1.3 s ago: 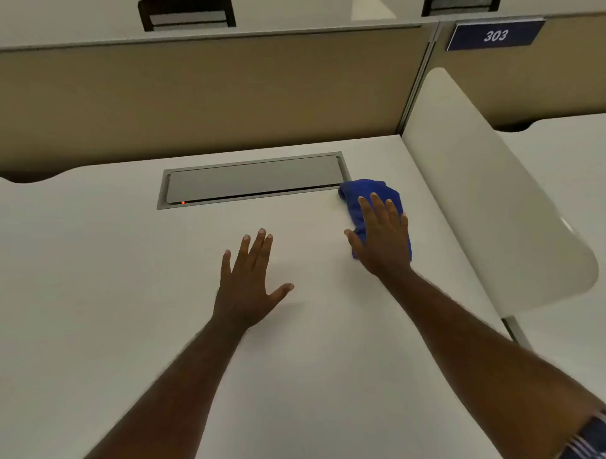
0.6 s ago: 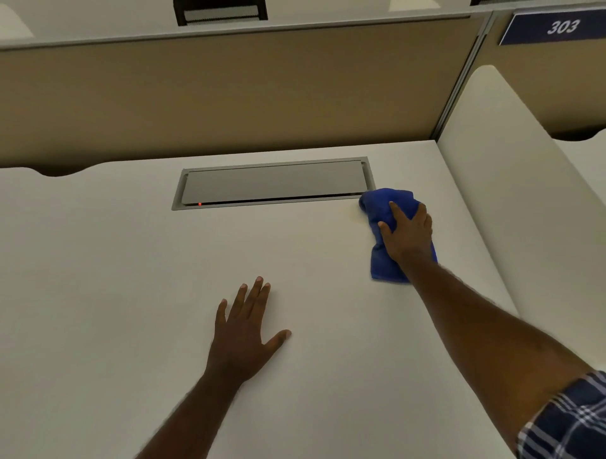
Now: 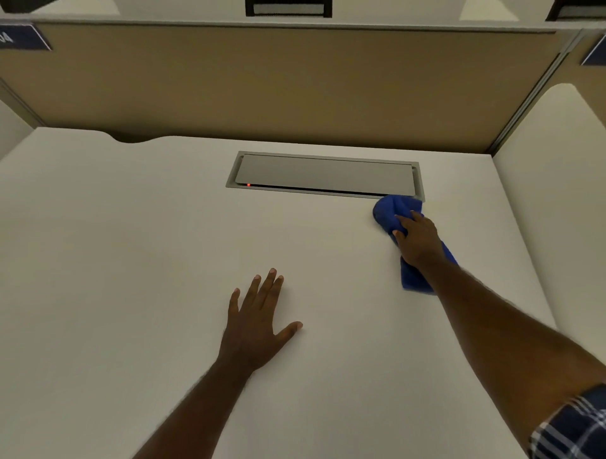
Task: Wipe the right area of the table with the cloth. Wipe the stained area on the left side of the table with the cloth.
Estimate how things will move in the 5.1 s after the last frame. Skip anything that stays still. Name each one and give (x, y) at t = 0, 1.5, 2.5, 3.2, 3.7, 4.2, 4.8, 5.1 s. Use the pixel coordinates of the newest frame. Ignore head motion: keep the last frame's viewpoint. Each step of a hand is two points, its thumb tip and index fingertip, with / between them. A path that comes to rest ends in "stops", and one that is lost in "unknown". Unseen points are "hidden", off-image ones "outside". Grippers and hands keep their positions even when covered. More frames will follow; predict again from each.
blue cloth: (409, 237) outside outside outside outside outside outside outside
left hand: (295, 320)/(274, 276) outside outside outside outside outside outside outside
right hand: (396, 231)/(399, 221) outside outside outside outside outside outside outside

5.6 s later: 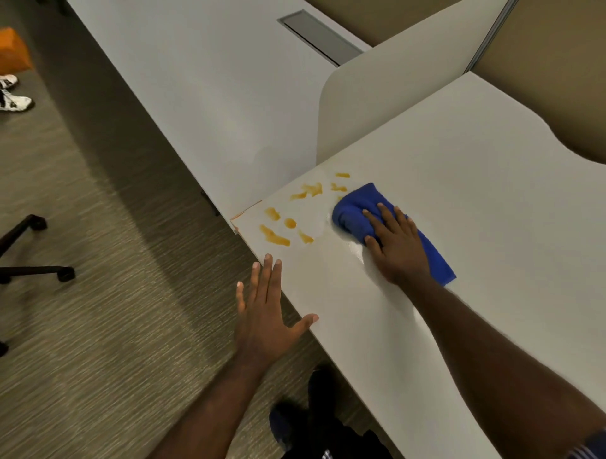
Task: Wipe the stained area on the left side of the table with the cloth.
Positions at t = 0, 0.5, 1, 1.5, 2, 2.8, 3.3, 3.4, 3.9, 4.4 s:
blue cloth: (384, 227) (380, 204) (359, 185) (324, 197) (309, 222) (299, 273) (306, 273) (305, 279) (314, 304) (300, 286)
left hand: (317, 314)/(275, 261) (314, 314)/(268, 264) (312, 316)/(268, 264) (311, 320)/(268, 265) (312, 326)/(268, 266) (322, 307)/(286, 243) (334, 275)/(290, 240) (333, 283)/(292, 245) (313, 299)/(273, 282) (299, 281)/(261, 270)
right hand: (369, 233)/(370, 208) (366, 211)/(368, 188) (341, 192)/(344, 170) (307, 208)/(309, 185) (291, 236)/(292, 211) (319, 255)/(301, 237) (356, 248)/(351, 223) (352, 254)/(349, 230) stops

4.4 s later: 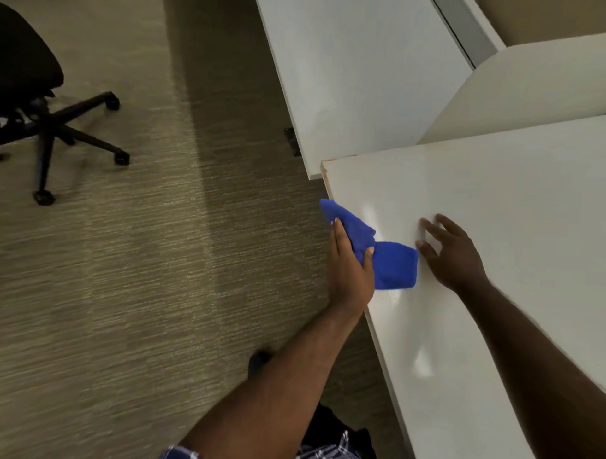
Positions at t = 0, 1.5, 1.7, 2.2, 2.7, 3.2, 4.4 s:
blue cloth: (367, 249) (354, 205) (354, 209) (356, 185) (361, 181) (391, 206) (426, 203)
left hand: (368, 243)/(335, 220) (351, 199)/(330, 181) (352, 201)/(328, 181) (345, 172)/(338, 158) (366, 173)/(361, 148) (402, 216)/(408, 188) (338, 217)/(329, 188)
right hand: (420, 241)/(425, 220) (420, 243)/(424, 222) (419, 243)/(425, 222) (420, 243)/(425, 221) (421, 243)/(426, 220) (445, 223)/(447, 209) (410, 186)/(422, 167)

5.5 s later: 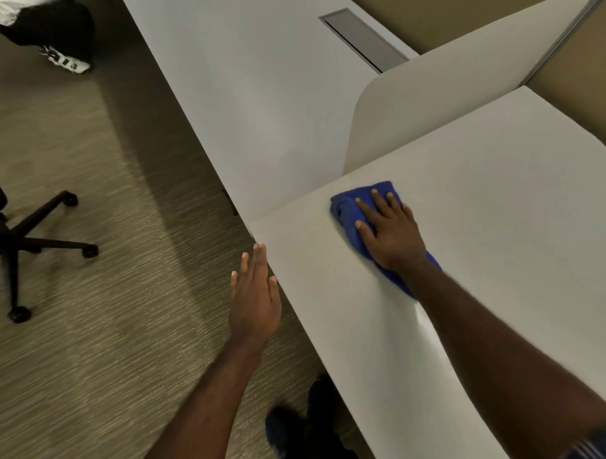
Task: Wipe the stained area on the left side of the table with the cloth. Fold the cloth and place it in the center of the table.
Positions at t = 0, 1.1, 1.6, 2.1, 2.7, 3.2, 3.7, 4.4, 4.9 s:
blue cloth: (377, 230) (309, 352) outside outside hidden hidden hidden outside outside
left hand: (268, 275)/(259, 247) (225, 295)/(211, 258) (336, 431)/(342, 382) outside unknown
right hand: (360, 223)/(361, 199) (294, 366)/(262, 332) outside/(443, 458) outside unknown

